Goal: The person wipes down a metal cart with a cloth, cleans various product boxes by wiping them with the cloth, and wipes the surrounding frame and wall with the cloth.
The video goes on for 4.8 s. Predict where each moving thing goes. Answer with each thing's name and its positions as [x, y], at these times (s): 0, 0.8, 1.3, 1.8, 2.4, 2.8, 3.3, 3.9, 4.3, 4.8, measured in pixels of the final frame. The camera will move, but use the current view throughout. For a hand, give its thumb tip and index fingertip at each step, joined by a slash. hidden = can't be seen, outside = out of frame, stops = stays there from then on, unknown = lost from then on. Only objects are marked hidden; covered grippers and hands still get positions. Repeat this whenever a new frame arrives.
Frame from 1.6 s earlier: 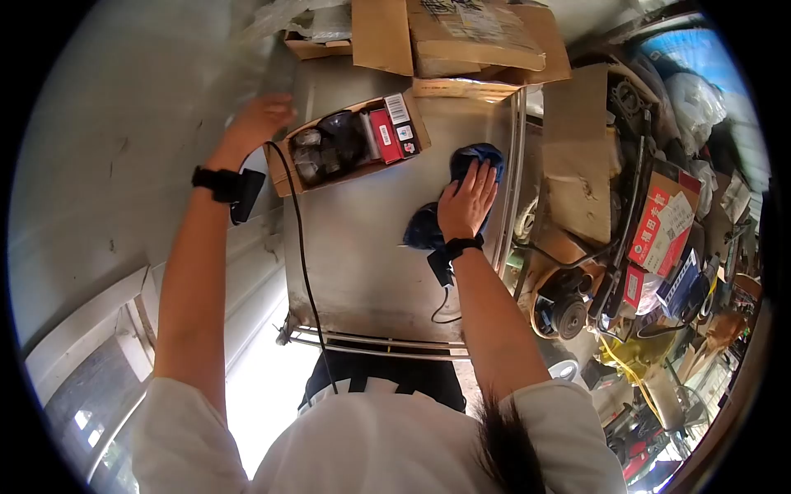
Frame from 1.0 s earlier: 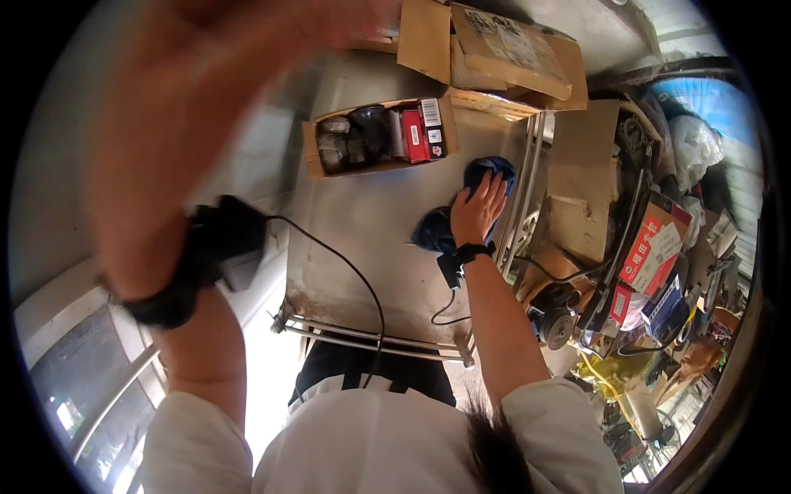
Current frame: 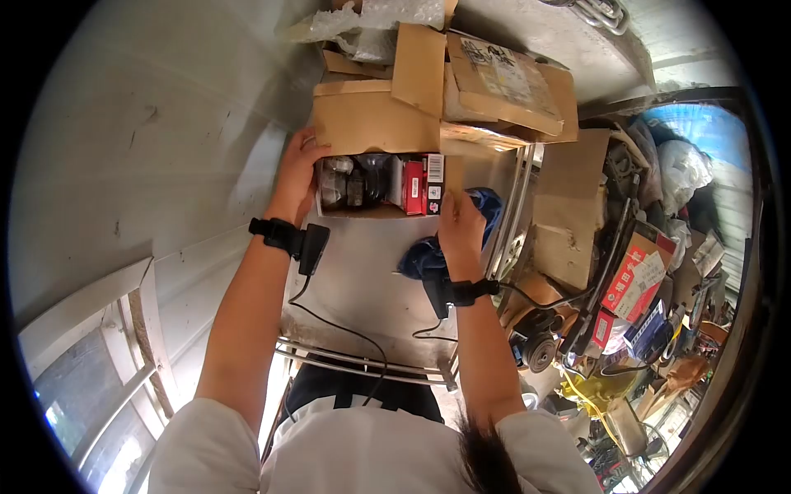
dark blue cloth: [450, 238] [450, 238] [450, 238] [450, 238] [450, 238] [450, 238] [450, 238] [438, 235] [319, 251] [321, 309]
open blue cardboard box of parts: [381, 177] [346, 110] [343, 100] [352, 83] [363, 76] [367, 89] stops
left hand: [327, 144]/[321, 128] [320, 84]/[276, 60] [364, 130]/[340, 121] [358, 110]/[342, 103] [369, 115]/[377, 110] [378, 123]/[365, 123] [399, 225]/[393, 191] [302, 370]/[295, 351] [281, 352]/[270, 340] [291, 329]/[283, 319]
right hand: [450, 193]/[447, 200] [413, 129]/[403, 133] [386, 121]/[410, 83] [424, 95]/[445, 79] [428, 80]/[436, 84] [442, 111]/[465, 99] [535, 62]/[570, 42] [438, 192]/[472, 180] [309, 229]/[300, 207] [304, 329]/[287, 318]

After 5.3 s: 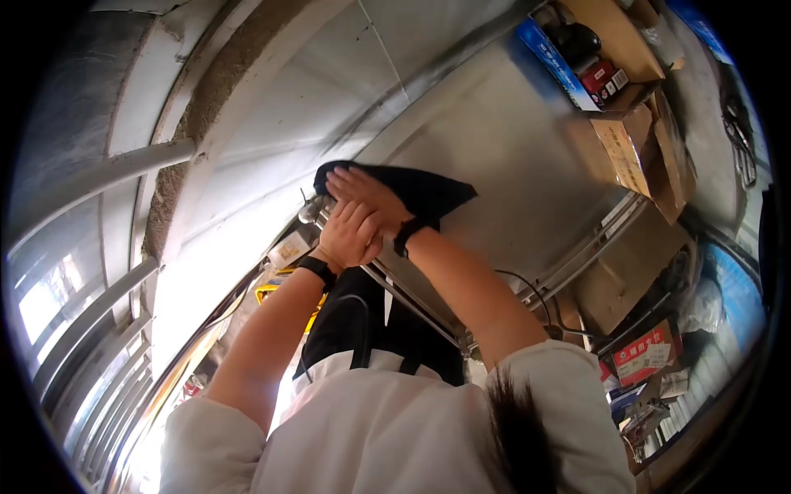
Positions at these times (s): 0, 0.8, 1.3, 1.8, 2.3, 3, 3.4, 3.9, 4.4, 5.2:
dark blue cloth: [402, 194] [400, 210] [427, 205] [535, 178] [425, 211] [524, 254] [533, 235] [458, 225] [496, 288] [511, 294]
left hand: [378, 233]/[382, 213] [379, 231]/[381, 199] [379, 227]/[381, 193] [379, 223]/[383, 195] [376, 217]/[377, 189] [380, 215]/[384, 192] [378, 219]/[385, 194] [379, 217]/[383, 195] [379, 215]/[383, 193] [514, 279]/[534, 260]
right hand: [346, 205]/[331, 186] [352, 230]/[337, 204] [387, 221]/[374, 194] [542, 150]/[561, 131] [371, 202]/[366, 177] [549, 245]/[565, 254] [547, 208]/[570, 212] [431, 210]/[446, 184] [507, 256]/[514, 248] [466, 383]/[472, 375]

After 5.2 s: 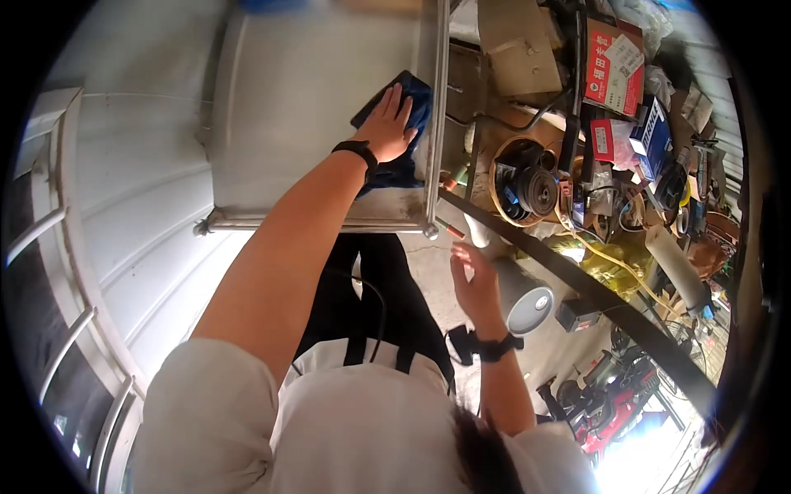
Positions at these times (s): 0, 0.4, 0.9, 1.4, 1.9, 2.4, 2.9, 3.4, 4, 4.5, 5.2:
dark blue cloth: [395, 133] [388, 167] [347, 189] [331, 189] [262, 176] [322, 186] [249, 177] [317, 188] [300, 188] [300, 188] [280, 195]
left hand: [410, 129]/[409, 98] [402, 175]/[427, 156] [340, 204]/[373, 207] [335, 202]/[352, 216] [262, 195]/[280, 209] [331, 210]/[362, 207] [239, 187]/[266, 196] [316, 218]/[357, 211] [276, 299]/[274, 279] [341, 230]/[340, 229] [288, 247]/[291, 250]
right hand: [457, 257]/[457, 245] [460, 255]/[459, 247] [443, 271]/[444, 265] [397, 268]/[398, 260] [409, 276]/[410, 268] [380, 277]/[381, 269] [394, 268]/[396, 259] [405, 268]/[405, 260] [355, 254]/[351, 226] [360, 260]/[351, 244] [312, 265]/[302, 238]

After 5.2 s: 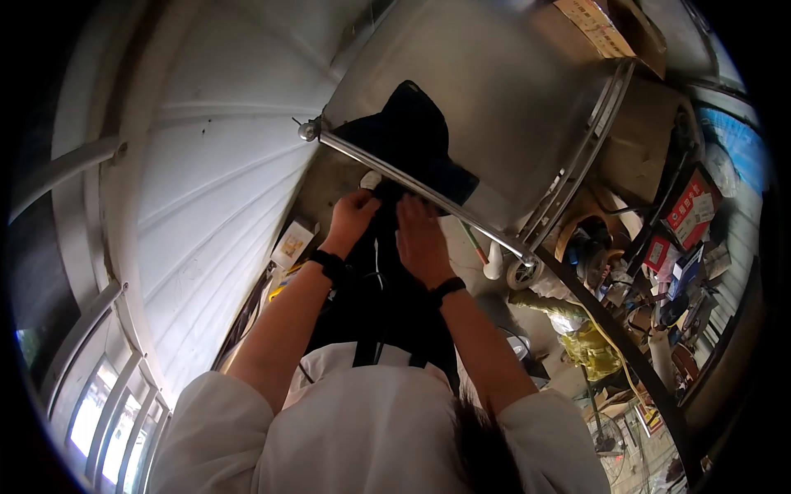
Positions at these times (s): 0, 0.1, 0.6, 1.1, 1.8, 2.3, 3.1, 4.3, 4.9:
dark blue cloth: [405, 146] [400, 146] [362, 120] [399, 185] [505, 277] [474, 224] [357, 157] [487, 234] [341, 138]
left hand: [377, 201]/[374, 204] [369, 200]/[366, 202] [325, 185]/[329, 191] [396, 240]/[386, 241] [482, 274]/[482, 261] [455, 235]/[450, 238] [333, 171]/[338, 171] [472, 242]/[464, 244] [321, 161]/[329, 165]
right hand: [399, 232]/[406, 201] [403, 218]/[417, 187] [350, 164]/[345, 134] [424, 244]/[419, 221] [533, 302]/[544, 291] [490, 232]/[495, 217] [373, 163]/[375, 149] [494, 235]/[497, 222] [341, 149]/[348, 131]

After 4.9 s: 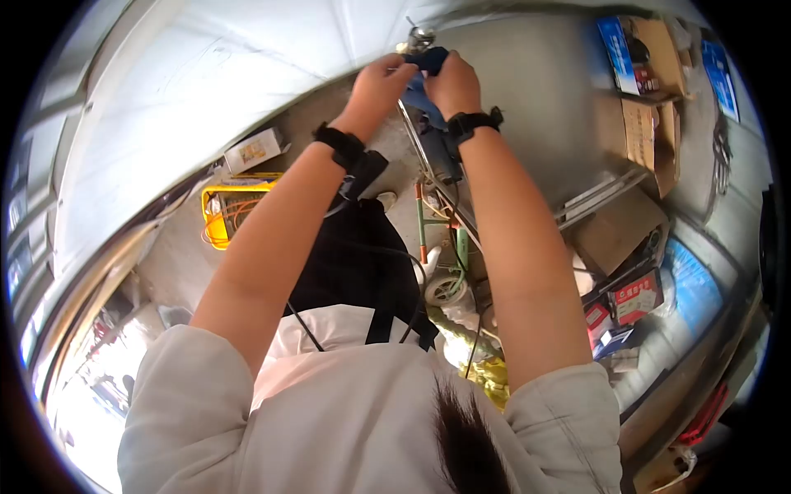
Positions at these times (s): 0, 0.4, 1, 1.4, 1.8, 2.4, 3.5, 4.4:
dark blue cloth: [426, 67] [454, 142] [534, 298] [566, 249] [553, 213] [502, 239] [498, 231] [490, 238]
left hand: [412, 67]/[411, 76] [435, 142]/[428, 142] [527, 285]/[530, 270] [558, 245]/[570, 231] [510, 154]/[517, 139] [501, 151]/[501, 143] [501, 152]/[501, 141] [505, 149]/[508, 138]
right hand: [427, 72]/[443, 64] [460, 159]/[471, 150] [543, 305]/[557, 294] [581, 247]/[580, 250] [581, 196]/[575, 204] [507, 234]/[506, 242] [506, 230]/[502, 239] [483, 249]/[494, 237]

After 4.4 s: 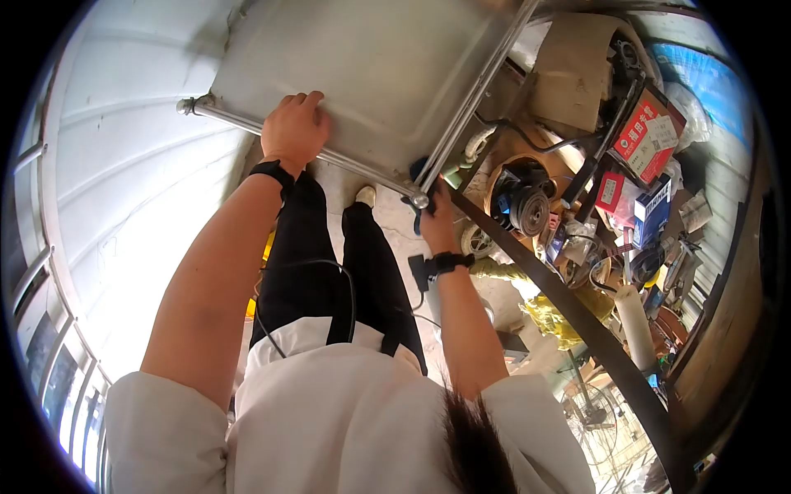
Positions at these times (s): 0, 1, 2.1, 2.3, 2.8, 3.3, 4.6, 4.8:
dark blue cloth: [421, 183] [322, 225] [277, 200] [262, 180] [233, 132] [263, 149] [412, 173] [394, 164]
left hand: [319, 110]/[320, 97] [296, 251]/[286, 234] [256, 210]/[250, 206] [242, 183]/[233, 182] [216, 127]/[213, 126] [246, 138]/[236, 134] [397, 170]/[402, 166] [384, 160]/[388, 156]
right hand: [421, 199]/[425, 179] [322, 217]/[328, 201] [290, 188]/[287, 166] [283, 181]/[282, 170] [242, 142]/[226, 132] [281, 151]/[267, 143] [405, 177]/[421, 167] [395, 167]/[406, 158]

